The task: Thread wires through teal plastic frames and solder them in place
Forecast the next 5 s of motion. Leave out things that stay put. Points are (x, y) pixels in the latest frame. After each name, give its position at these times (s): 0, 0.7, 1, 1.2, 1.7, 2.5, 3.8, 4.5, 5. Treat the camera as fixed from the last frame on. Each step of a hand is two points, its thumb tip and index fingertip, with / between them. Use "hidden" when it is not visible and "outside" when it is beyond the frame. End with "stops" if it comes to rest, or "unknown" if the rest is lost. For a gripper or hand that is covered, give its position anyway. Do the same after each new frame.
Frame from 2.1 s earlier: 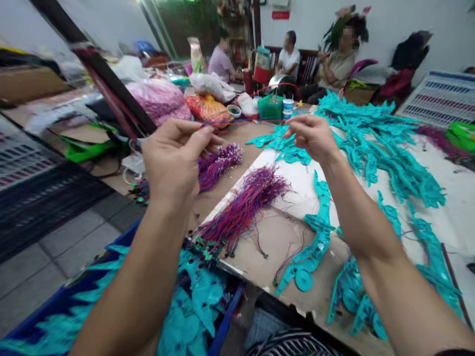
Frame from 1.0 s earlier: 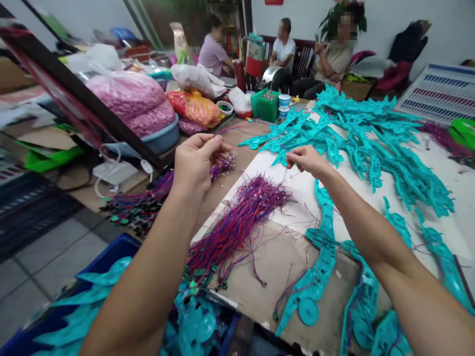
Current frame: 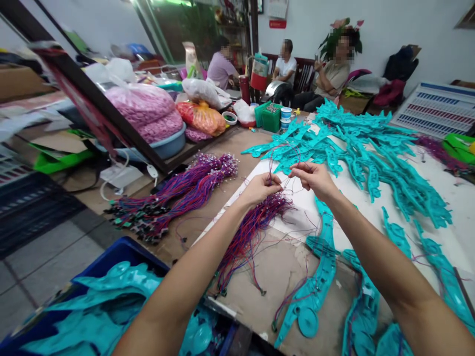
red and blue wire harness: (278, 170) (275, 178) (277, 166) (275, 167) (267, 167) (279, 146) (235, 235) (209, 274) (179, 249)
left hand: (284, 189)/(280, 185) (269, 174)/(270, 171) (270, 179)/(276, 177) (268, 181)/(272, 180) (270, 189)/(265, 194) (253, 166)/(251, 172) (197, 260)/(192, 268) (211, 272)/(211, 271) (171, 255)/(167, 250)
right hand: (290, 170)/(290, 170) (299, 170)/(301, 174) (294, 160)/(299, 165) (291, 156)/(298, 162) (280, 157)/(286, 163) (310, 128)/(315, 131) (278, 213)/(276, 210) (202, 291)/(204, 280) (219, 308)/(223, 301)

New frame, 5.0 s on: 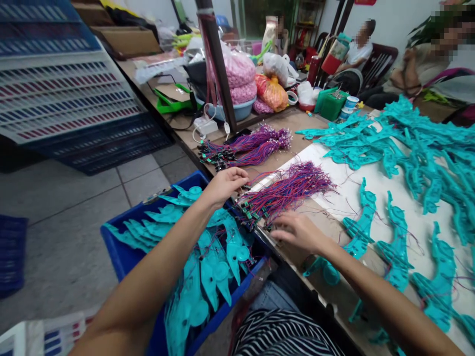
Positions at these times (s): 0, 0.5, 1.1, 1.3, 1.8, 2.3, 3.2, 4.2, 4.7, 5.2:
red and blue wire harness: (256, 180) (275, 176) (322, 113) (321, 103) (402, 92) (376, 100) (335, 145) (376, 88) (360, 110) (399, 72)
left hand: (253, 181)/(247, 178) (277, 176)/(278, 173) (305, 97)/(301, 116) (286, 66)/(288, 91) (346, 100)/(343, 96) (369, 77)/(363, 80) (314, 149)/(309, 154) (369, 61)/(337, 73) (359, 89)/(345, 93) (349, 42)/(348, 53)
right hand: (272, 230)/(273, 229) (276, 175)/(269, 175) (309, 106)/(305, 109) (339, 85)/(331, 93) (342, 81)/(338, 85) (319, 143)/(315, 134) (320, 134)/(321, 144) (332, 154)/(329, 151) (320, 143)/(320, 147) (336, 123)/(339, 128)

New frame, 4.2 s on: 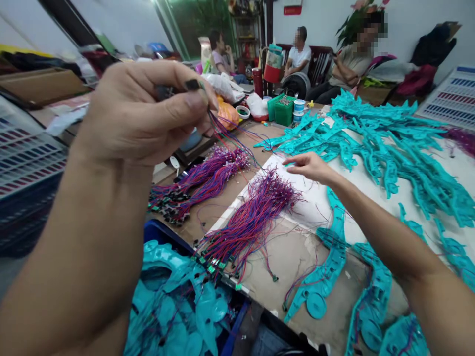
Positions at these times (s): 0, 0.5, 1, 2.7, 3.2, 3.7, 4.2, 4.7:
red and blue wire harness: (234, 138) (247, 156) hidden (325, 124) (308, 151) (308, 168) (308, 168) hidden
left hand: (227, 97)/(212, 110) (253, 120)/(242, 126) (201, 75)/(217, 83) (290, 121)/(292, 123) (278, 145)/(281, 147) (269, 147)/(275, 139) (227, 230)/(232, 227) (216, 226)/(216, 230)
right hand: (285, 170)/(282, 167) (271, 160)/(272, 164) (277, 139)/(282, 142) (354, 141)/(353, 142) (328, 166)/(330, 166) (327, 159)/(332, 155) (327, 203)/(322, 201) (293, 219)/(286, 219)

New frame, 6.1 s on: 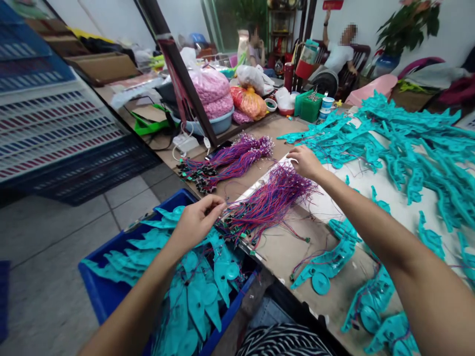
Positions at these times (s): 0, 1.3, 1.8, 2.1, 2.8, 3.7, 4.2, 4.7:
red and blue wire harness: (256, 186) (258, 160) (271, 146) (281, 156) (279, 182) (282, 166) (260, 162) (270, 164)
left hand: (227, 203)/(225, 207) (240, 154)/(242, 158) (244, 144)/(245, 149) (278, 170)/(276, 166) (265, 202)/(248, 212) (250, 188)/(245, 195) (247, 149)/(248, 161) (244, 158)/(247, 168)
right hand: (291, 162)/(284, 163) (272, 162)/(271, 165) (285, 150)/(289, 156) (288, 144)/(293, 153) (297, 166)/(298, 167) (318, 132)/(317, 149) (278, 179)/(270, 169) (289, 147)/(289, 155)

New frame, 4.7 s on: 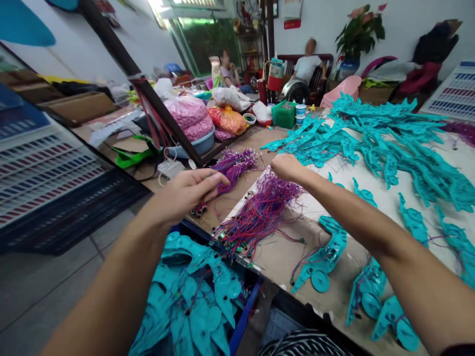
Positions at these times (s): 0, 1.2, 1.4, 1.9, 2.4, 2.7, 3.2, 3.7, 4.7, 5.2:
red and blue wire harness: (249, 176) (241, 162) (241, 159) (257, 150) (269, 160) (274, 168) (282, 170) (284, 173) (278, 173) (254, 161)
left hand: (220, 176)/(224, 185) (208, 158)/(210, 167) (210, 158)/(212, 166) (248, 157)/(244, 163) (273, 177)/(271, 182) (275, 179)/(275, 185) (277, 187)/(278, 187) (275, 194)/(274, 197) (273, 177)/(270, 180) (211, 170)/(215, 177)
right hand: (266, 156)/(267, 164) (264, 136)/(267, 146) (264, 143)/(265, 146) (260, 144)/(265, 146) (279, 161)/(277, 159) (279, 178)/(276, 168) (287, 185)/(284, 174) (295, 181)/(296, 186) (284, 190)/(281, 181) (291, 158)/(291, 157)

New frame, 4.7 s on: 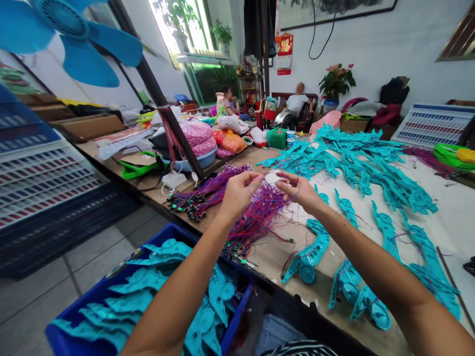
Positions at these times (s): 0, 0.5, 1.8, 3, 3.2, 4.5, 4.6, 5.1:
red and blue wire harness: (269, 175) (252, 169) (316, 138) (273, 198) (275, 206) (274, 233) (272, 232) (269, 230)
left hand: (265, 177)/(263, 181) (220, 173)/(222, 178) (321, 102)/(328, 111) (274, 191)/(271, 195) (277, 197)/(272, 202) (272, 222)/(269, 234) (272, 223)/(267, 235) (264, 219)/(266, 218)
right hand: (273, 186)/(272, 183) (281, 169)/(281, 168) (306, 190)/(302, 181) (281, 191)/(281, 188) (279, 194)/(277, 192) (275, 221)/(271, 219) (273, 222)/(269, 220) (277, 221)/(276, 224)

